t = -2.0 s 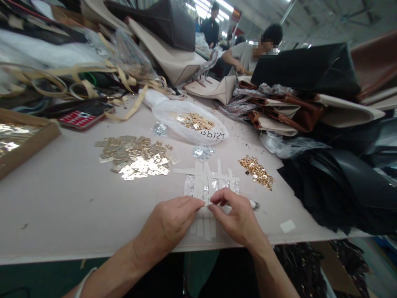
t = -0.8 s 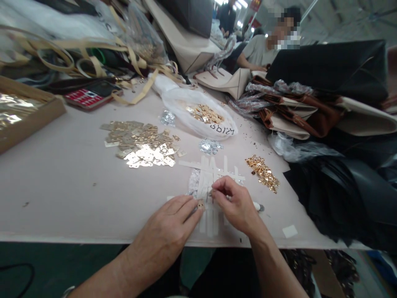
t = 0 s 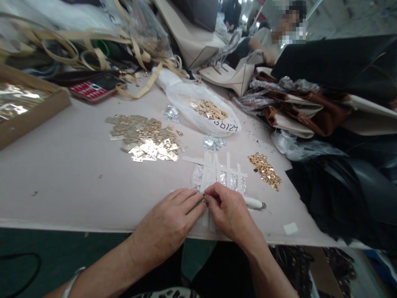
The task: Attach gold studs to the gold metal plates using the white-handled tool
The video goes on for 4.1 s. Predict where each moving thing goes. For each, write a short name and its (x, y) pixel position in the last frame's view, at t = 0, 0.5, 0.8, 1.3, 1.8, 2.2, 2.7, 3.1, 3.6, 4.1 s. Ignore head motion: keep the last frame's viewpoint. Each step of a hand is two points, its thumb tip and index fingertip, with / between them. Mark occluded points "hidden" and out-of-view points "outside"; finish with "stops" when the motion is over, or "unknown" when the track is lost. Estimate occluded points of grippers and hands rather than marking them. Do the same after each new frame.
white-handled tool: (250, 202) (258, 198) (264, 196) (232, 199) (232, 200) (235, 199) (228, 202) (248, 196) (246, 211) (241, 209)
left hand: (196, 215)/(207, 206) (193, 213)/(207, 208) (194, 213)/(208, 207) (195, 214)/(208, 207) (194, 219)/(208, 209) (195, 217)/(207, 209) (198, 216)/(207, 207) (194, 214)/(202, 214) (204, 202)/(213, 202) (208, 227)/(210, 226)
right hand: (211, 198)/(205, 198) (230, 198)/(228, 189) (272, 190)/(265, 184) (261, 179)/(256, 198) (259, 179)/(254, 198) (263, 181)/(257, 200) (229, 190)/(226, 212) (251, 182)/(247, 208) (268, 192)/(264, 216) (274, 192)/(268, 212)

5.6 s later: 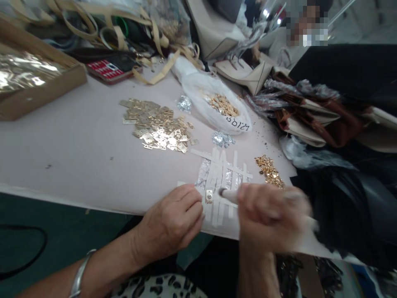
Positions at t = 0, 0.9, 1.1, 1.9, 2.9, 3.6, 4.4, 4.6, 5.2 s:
white-handled tool: (256, 203) (260, 120) (244, 162) (249, 179) stops
gold metal plate: hidden hidden hidden hidden (209, 180) (207, 186) (204, 191) stops
left hand: (200, 215)/(199, 220) (191, 212)/(201, 215) (188, 199)/(199, 200) (171, 152)/(184, 151) (206, 183)/(210, 178) (200, 198)/(211, 190) (196, 205)/(210, 197) (199, 208)/(209, 199) (200, 208)/(209, 197)
right hand: (220, 191)/(219, 198) (242, 131)/(245, 120) (234, 160)/(236, 155) (263, 174)/(260, 171) (215, 186)/(209, 184) (213, 192)/(209, 196) (229, 148)/(224, 144) (227, 148)/(221, 144) (229, 147)/(225, 146)

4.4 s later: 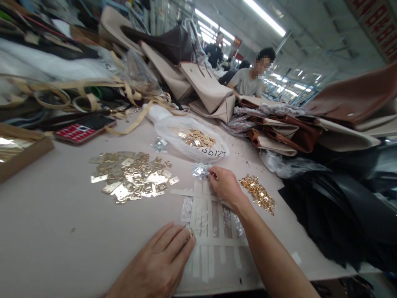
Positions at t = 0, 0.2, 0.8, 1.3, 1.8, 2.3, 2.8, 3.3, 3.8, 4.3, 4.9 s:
small silver washer: hidden hidden (209, 177) (200, 225) (192, 234) (192, 235) (192, 235) hidden hidden hidden hidden
left hand: (181, 259)/(197, 242) (185, 261)/(197, 244) (186, 260)/(196, 242) (185, 258)/(196, 243) (185, 261)/(196, 244) (185, 261)/(196, 245) (188, 264)/(196, 246) (187, 262)/(195, 248) stops
right hand: (211, 177)/(206, 173) (210, 176)/(204, 173) (210, 177)/(208, 176) (203, 226)/(201, 225) (198, 235)/(191, 235) (200, 236)/(192, 236) (199, 229)/(191, 232) (203, 221)/(196, 217) (221, 226)/(218, 222) (198, 235)/(197, 241) (198, 233)/(203, 240)

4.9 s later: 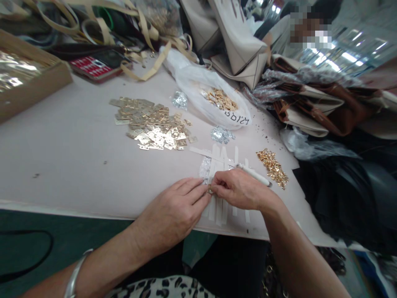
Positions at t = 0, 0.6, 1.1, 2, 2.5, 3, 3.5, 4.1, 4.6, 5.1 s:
white-handled tool: (254, 175) (254, 175) (251, 181) (246, 193) (236, 190) (238, 194) (236, 184) (257, 189) (252, 196) (275, 221)
left hand: (203, 206)/(211, 197) (204, 206)/(211, 197) (203, 205)/(211, 198) (202, 206)/(212, 199) (202, 207)/(211, 198) (202, 207)/(211, 200) (205, 207)/(212, 197) (203, 207)/(209, 200) (205, 198)/(212, 196) (214, 215)/(214, 218)
right hand: (214, 187)/(218, 194) (213, 186)/(216, 194) (233, 170)/(230, 170) (279, 177)/(267, 192) (265, 173)/(262, 193) (261, 178)/(255, 203) (259, 173)/(255, 194) (258, 168)/(260, 198) (262, 173)/(262, 197) (283, 196)/(278, 221)

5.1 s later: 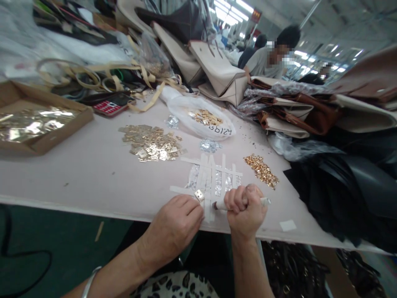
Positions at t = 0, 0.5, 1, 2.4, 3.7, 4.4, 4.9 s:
white-handled tool: (239, 204) (234, 200) (230, 190) (243, 183) (218, 173) (230, 185) (230, 185)
left hand: (199, 210)/(200, 214) (202, 198)/(201, 201) (198, 207)/(205, 199) (194, 210)/(195, 210) (188, 201)/(195, 203) unknown
right hand: (247, 184)/(247, 206) (244, 181)/(243, 201) (251, 168)/(248, 186) (223, 167)/(231, 189) (212, 173)/(215, 165) (258, 177)/(255, 172) (255, 176)/(251, 177)

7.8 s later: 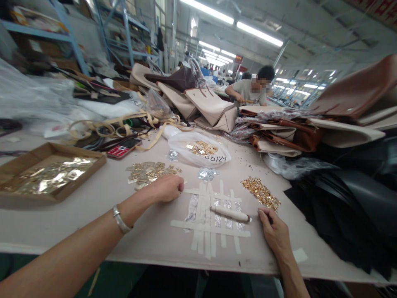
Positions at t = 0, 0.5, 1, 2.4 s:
gold metal plate: (182, 190) (182, 204) (202, 215) (206, 218)
small gold stud: hidden (255, 219) (204, 221) (208, 217)
left hand: (183, 193)/(182, 187) (184, 202)/(186, 201) (203, 210)/(203, 212) (201, 222)/(213, 216)
right hand: (260, 212)/(258, 212) (256, 215)/(255, 213) (206, 222)/(203, 222) (208, 220)/(207, 218)

